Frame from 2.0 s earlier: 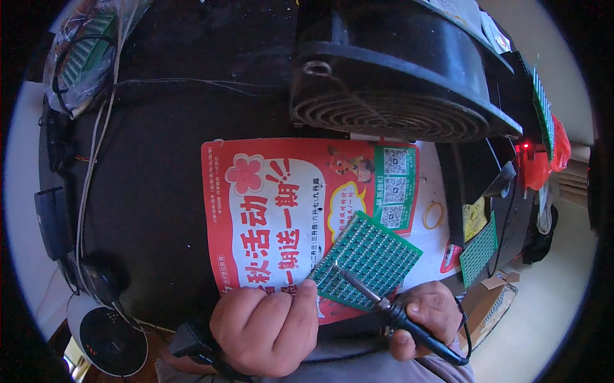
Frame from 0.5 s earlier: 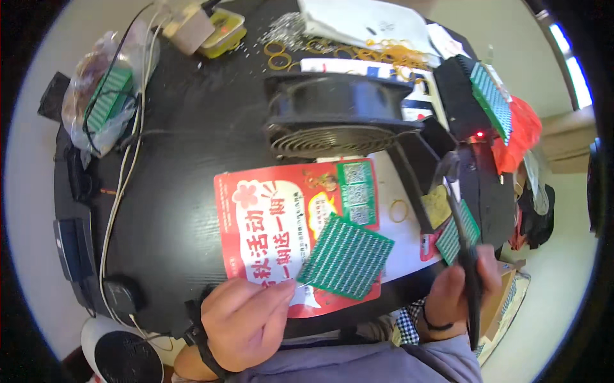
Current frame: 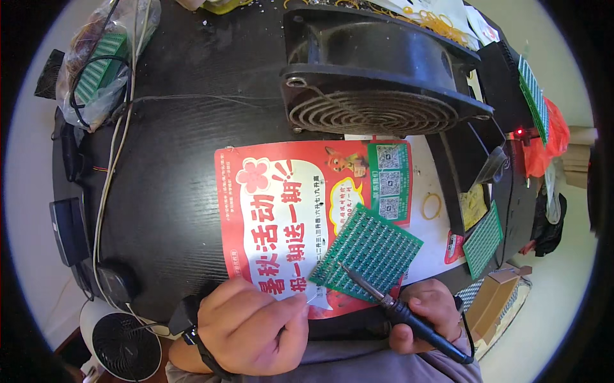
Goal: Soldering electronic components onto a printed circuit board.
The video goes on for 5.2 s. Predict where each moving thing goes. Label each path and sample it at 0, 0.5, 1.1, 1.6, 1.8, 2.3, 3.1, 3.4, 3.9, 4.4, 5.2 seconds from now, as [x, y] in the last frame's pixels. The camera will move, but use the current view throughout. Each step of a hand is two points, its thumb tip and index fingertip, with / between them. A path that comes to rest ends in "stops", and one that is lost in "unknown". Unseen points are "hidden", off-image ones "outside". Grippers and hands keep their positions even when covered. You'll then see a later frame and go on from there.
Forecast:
black-handled soldering iron: [403, 313] [398, 314] [395, 317] [392, 319] [391, 320] [390, 322] [389, 324] [390, 322] [392, 321] [388, 321] [384, 325]
thin silver solder wire: [314, 297] [312, 286] [316, 284] [317, 284] [317, 282] [315, 278] [319, 278] [322, 277] [322, 276] [318, 281] [315, 284]
left hand: [294, 303]/[298, 300] [292, 298]/[297, 295] [296, 297]/[300, 291] [294, 296]/[299, 292] [294, 294]/[297, 293] [294, 292]/[296, 292] [299, 291]/[302, 291] [299, 295]/[303, 288] [299, 291]/[302, 289] [293, 294]/[299, 291] [294, 295]/[297, 295]
right hand: [384, 328]/[413, 303] [381, 324]/[402, 303] [381, 324]/[403, 309] [381, 327]/[400, 313] [380, 326]/[400, 312] [379, 327]/[398, 312] [379, 328]/[397, 314] [380, 328]/[398, 315] [379, 326]/[401, 313] [377, 329]/[397, 319] [375, 332]/[395, 323]

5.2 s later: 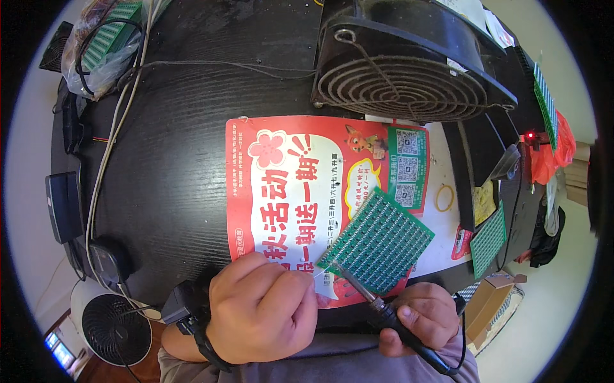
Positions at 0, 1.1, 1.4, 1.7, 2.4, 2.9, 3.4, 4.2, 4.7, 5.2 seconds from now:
black-handled soldering iron: [390, 318] [388, 319] [388, 321] [393, 319] [397, 318] [394, 319] [394, 321] [401, 324] [400, 320] [474, 303]
thin silver solder wire: [322, 271] [317, 272] [313, 273] [314, 272] [324, 273] [321, 270] [315, 273] [284, 277] hidden hidden
left hand: [298, 282]/[303, 282] [299, 283]/[302, 285] [296, 281]/[300, 286] [296, 281]/[298, 284] [301, 281]/[306, 281] [299, 278]/[305, 276] [297, 278]/[300, 280] [264, 275]/[261, 270] [178, 333]/[165, 331] unknown
right hand: [379, 325]/[401, 315] [378, 327]/[400, 316] [379, 329]/[401, 316] [381, 329]/[405, 315] [385, 327]/[409, 313] [381, 327]/[403, 314] [379, 330]/[402, 315] [387, 335]/[413, 314] [389, 329]/[410, 310] [469, 337]/[492, 299]

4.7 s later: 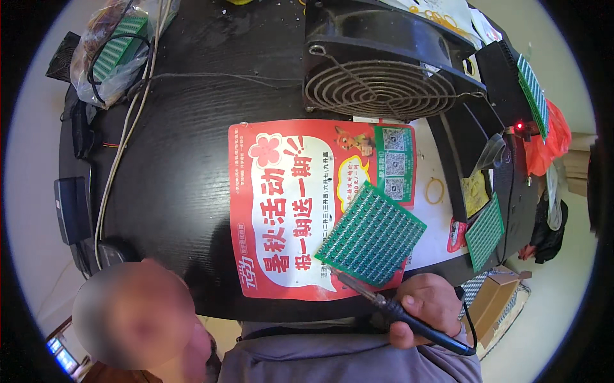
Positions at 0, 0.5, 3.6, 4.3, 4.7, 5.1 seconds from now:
black-handled soldering iron: [396, 312] [470, 293] hidden [467, 259] [443, 258] [450, 251]
thin silver solder wire: hidden hidden [302, 204] [332, 233] [323, 244] [331, 236]
right hand: [385, 321]/[405, 301] [467, 328]/[488, 288] unknown

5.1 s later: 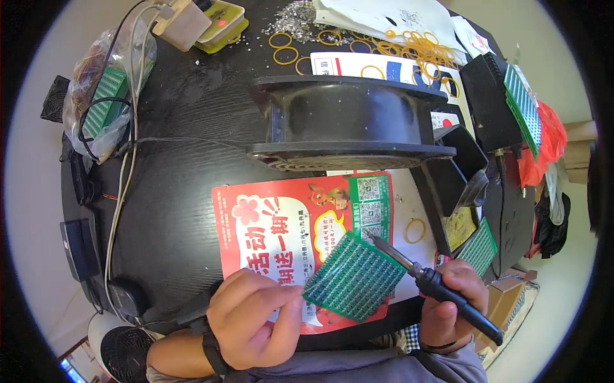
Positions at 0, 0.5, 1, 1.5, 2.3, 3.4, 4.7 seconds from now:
black-handled soldering iron: [433, 286] [415, 291] [409, 294] [403, 299] [403, 299] [400, 303] [393, 309]
thin silver solder wire: [316, 280] [311, 284] [316, 276] [320, 269] stops
left hand: [290, 298]/[294, 294] [287, 296]/[291, 291] [291, 294]/[295, 287] [292, 293]/[297, 285] [296, 289]/[300, 281] stops
right hand: [430, 309]/[448, 275] [399, 308]/[422, 278] [396, 310]/[415, 286] [396, 311]/[412, 292] [396, 311]/[407, 294] [393, 315]/[405, 301] [389, 324]/[397, 313]

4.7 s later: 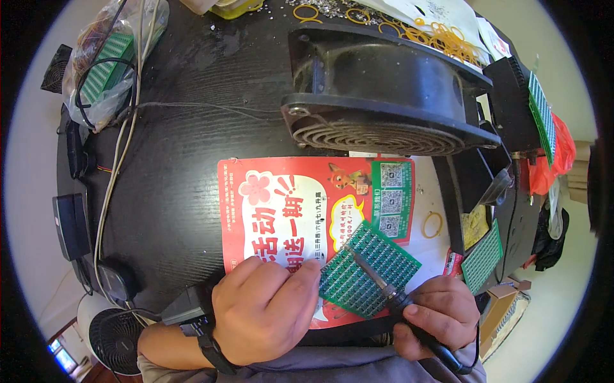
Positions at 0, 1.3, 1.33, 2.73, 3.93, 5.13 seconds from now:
black-handled soldering iron: [403, 305] [398, 310] [398, 311] [397, 309] [393, 311] [391, 316]
thin silver solder wire: [333, 258] [327, 265] [326, 267] [319, 272] [319, 274] [319, 277]
left hand: [301, 281]/[310, 267] [297, 283]/[304, 277] [298, 284]/[305, 279] [284, 302]/[291, 295] [293, 300]/[293, 289] [295, 301]/[296, 289]
right hand: [396, 320]/[408, 310] [394, 323]/[402, 315] [394, 324]/[401, 315] [384, 329]/[412, 308] [382, 333]/[410, 309] [382, 334]/[407, 313]

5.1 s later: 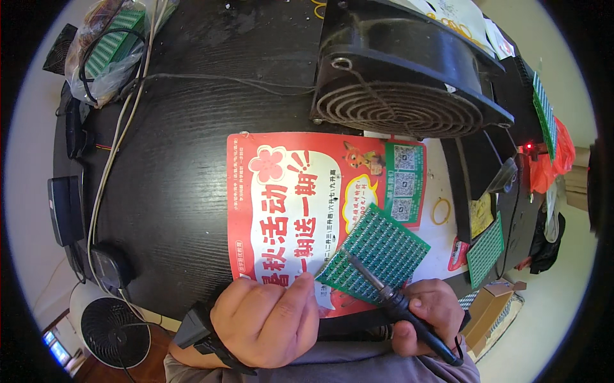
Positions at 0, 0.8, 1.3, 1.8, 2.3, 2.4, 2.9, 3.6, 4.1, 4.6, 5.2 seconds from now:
black-handled soldering iron: [398, 305] [399, 301] [395, 308] [396, 309] [395, 310] [393, 313] [392, 315] [390, 318] [390, 319] [392, 316] [386, 320]
thin silver solder wire: [327, 263] [328, 262] [325, 266] [328, 264] [327, 265] [327, 268] [327, 268] [323, 272] [323, 274] [323, 273] [318, 277]
right hand: [388, 325]/[416, 302] [392, 318]/[423, 294] [388, 325]/[414, 305] [388, 325]/[412, 306] [387, 328]/[411, 311] [387, 328]/[410, 311] [386, 330]/[407, 313] [383, 332]/[405, 316] stops

